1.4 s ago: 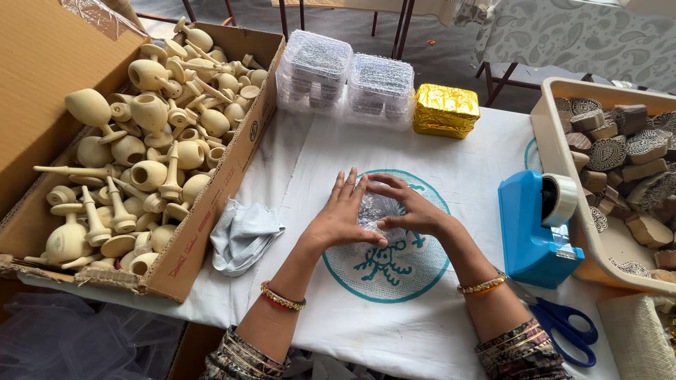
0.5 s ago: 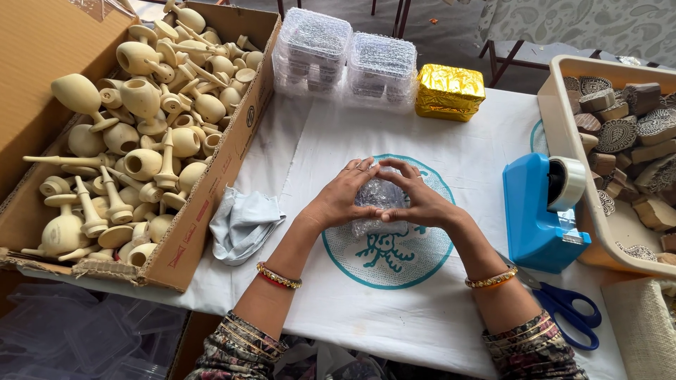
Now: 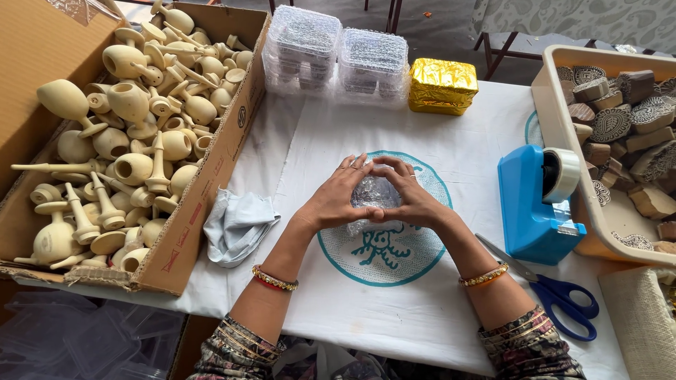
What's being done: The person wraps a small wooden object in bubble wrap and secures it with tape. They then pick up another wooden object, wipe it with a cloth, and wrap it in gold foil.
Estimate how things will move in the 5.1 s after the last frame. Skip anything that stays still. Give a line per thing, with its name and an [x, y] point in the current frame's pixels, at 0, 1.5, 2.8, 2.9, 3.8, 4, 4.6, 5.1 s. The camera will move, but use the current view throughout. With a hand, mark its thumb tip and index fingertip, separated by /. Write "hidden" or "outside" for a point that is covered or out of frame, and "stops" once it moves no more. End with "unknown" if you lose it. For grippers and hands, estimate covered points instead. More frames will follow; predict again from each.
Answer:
bubble-wrapped clear plastic box: [374, 197] [370, 198] [365, 184] stops
left hand: [381, 221]/[369, 164] [363, 215]/[358, 210] [385, 203]/[380, 170] [387, 204]/[382, 172] [387, 208]/[384, 175] stops
right hand: [372, 224]/[369, 176] [370, 208]/[368, 177] [447, 193]/[445, 167] [505, 209]/[508, 183] [558, 229]/[557, 227] [556, 227]/[559, 225] [557, 214]/[576, 187] [578, 206]/[601, 188]

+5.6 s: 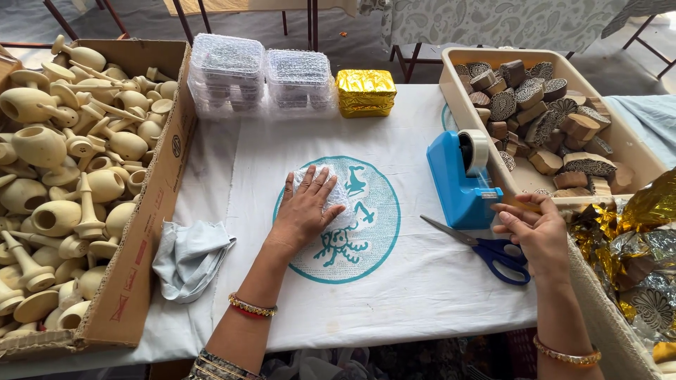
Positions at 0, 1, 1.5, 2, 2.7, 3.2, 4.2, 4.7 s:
strip of clear tape: [488, 190] [495, 166] [486, 185] [489, 188] [346, 168] [331, 178] [325, 187] hidden
left hand: [345, 208]/[336, 179] [344, 209]/[335, 179] [345, 208]/[336, 179] [345, 208]/[336, 178] [351, 206]/[331, 165] [355, 211]/[330, 153] [353, 210]/[334, 153] [351, 206]/[317, 147]
right hand: [503, 213]/[517, 198] [503, 183]/[501, 177] [498, 205]/[495, 203] [494, 211]/[491, 210] [350, 163]/[351, 162] [332, 173]/[333, 170] [337, 202]/[329, 197] [335, 200]/[323, 186]

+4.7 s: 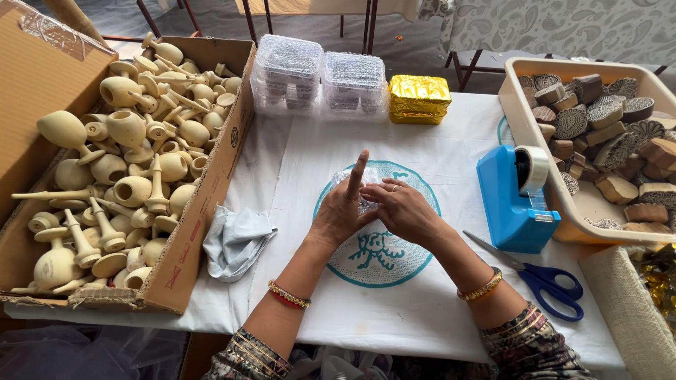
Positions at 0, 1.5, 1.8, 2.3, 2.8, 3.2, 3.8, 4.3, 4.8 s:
left hand: [388, 214]/[361, 153] [381, 218]/[360, 204] stops
right hand: [373, 206]/[362, 191] [551, 208]/[570, 188] [536, 240]/[548, 229] [531, 246]/[552, 231] [538, 242]/[557, 228] [533, 233]/[542, 228] [535, 233]/[542, 230] [533, 241]/[538, 239] [523, 239]/[533, 240]

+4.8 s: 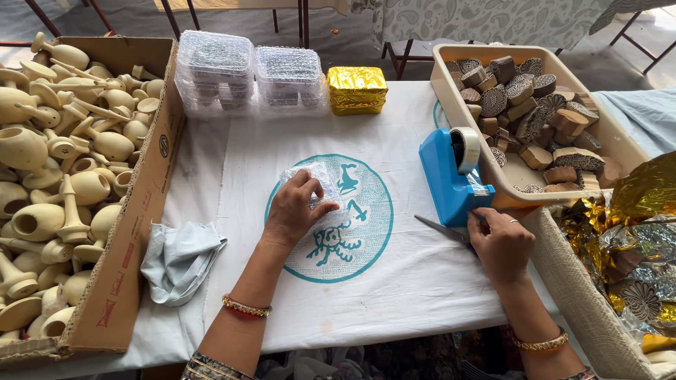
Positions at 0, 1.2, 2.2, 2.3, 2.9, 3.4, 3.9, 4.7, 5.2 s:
strip of clear tape: hidden [474, 181] [480, 154] [476, 171] [479, 183] [480, 194] [476, 207] [326, 206] [328, 203]
left hand: [340, 208]/[318, 197] [339, 209]/[317, 198] [339, 209]/[317, 198] [340, 210]/[317, 198] [339, 209]/[317, 197] [339, 209]/[317, 197] [340, 208]/[318, 197] [322, 187]/[322, 183] [328, 215]/[319, 196]
right hand: [469, 214]/[477, 213] [486, 191]/[491, 165] [487, 152]/[486, 153] [481, 176]/[481, 174] [480, 197]/[480, 193] [478, 203]/[480, 201] [480, 207]/[478, 205] [333, 214]/[333, 207] [332, 202]/[337, 196]

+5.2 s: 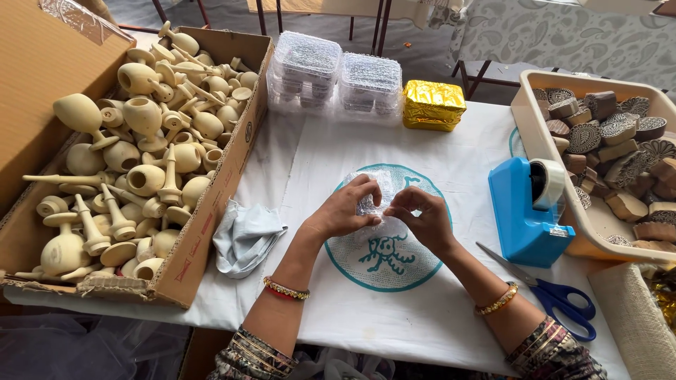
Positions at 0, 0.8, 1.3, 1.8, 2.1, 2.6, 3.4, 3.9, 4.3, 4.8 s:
strip of clear tape: [382, 213] [383, 207] [384, 197] [383, 198] [381, 201] [384, 199] [380, 212] hidden hidden hidden
left hand: [380, 225]/[374, 205] [378, 206]/[379, 204] [370, 196]/[379, 199] [381, 199]/[383, 190] [374, 204]/[379, 187] [381, 221]/[379, 188] [373, 217]/[375, 214] [368, 210]/[374, 215] [355, 197]/[369, 172] [345, 214]/[375, 184]
right hand: [387, 214]/[392, 208] [382, 211]/[389, 206] [398, 198]/[390, 193] [392, 205]/[388, 201] [386, 207]/[385, 205] [389, 208]/[391, 207] [388, 219]/[382, 217] [391, 231]/[382, 219] [378, 238]/[373, 216] [373, 245]/[371, 209]

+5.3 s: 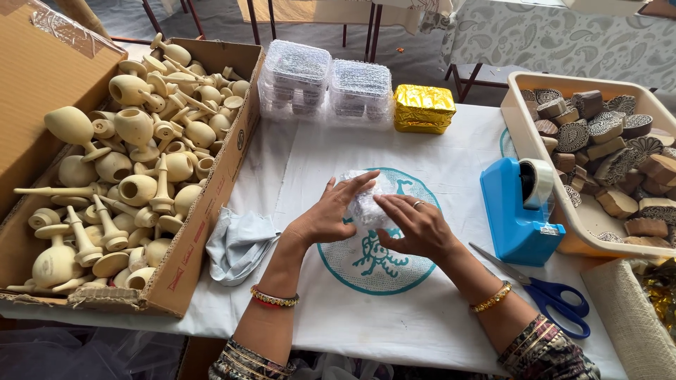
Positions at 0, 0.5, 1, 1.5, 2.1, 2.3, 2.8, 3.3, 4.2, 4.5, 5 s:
bubble-wrapped clear plastic box: [369, 203] [385, 201] [376, 217] [370, 214] [371, 206] [372, 141] [364, 64] [365, 64] [362, 61] stops
left hand: [347, 229]/[376, 172] [380, 214]/[367, 150] [361, 197]/[338, 184] [354, 201]/[332, 185] [355, 236]/[339, 176] [357, 162]/[341, 114] [351, 74]/[341, 45] [354, 76]/[344, 50] [332, 86]/[326, 55] [324, 83]/[322, 55] [322, 89]/[325, 42]
right hand: [378, 230]/[377, 198] [406, 201]/[409, 180] [403, 201]/[409, 189] [400, 237]/[400, 182] [391, 239]/[391, 181] [384, 180]/[398, 124] [377, 100]/[389, 50] [369, 99]/[388, 50] [363, 103]/[356, 54] [366, 93]/[357, 60] [370, 99]/[358, 48]

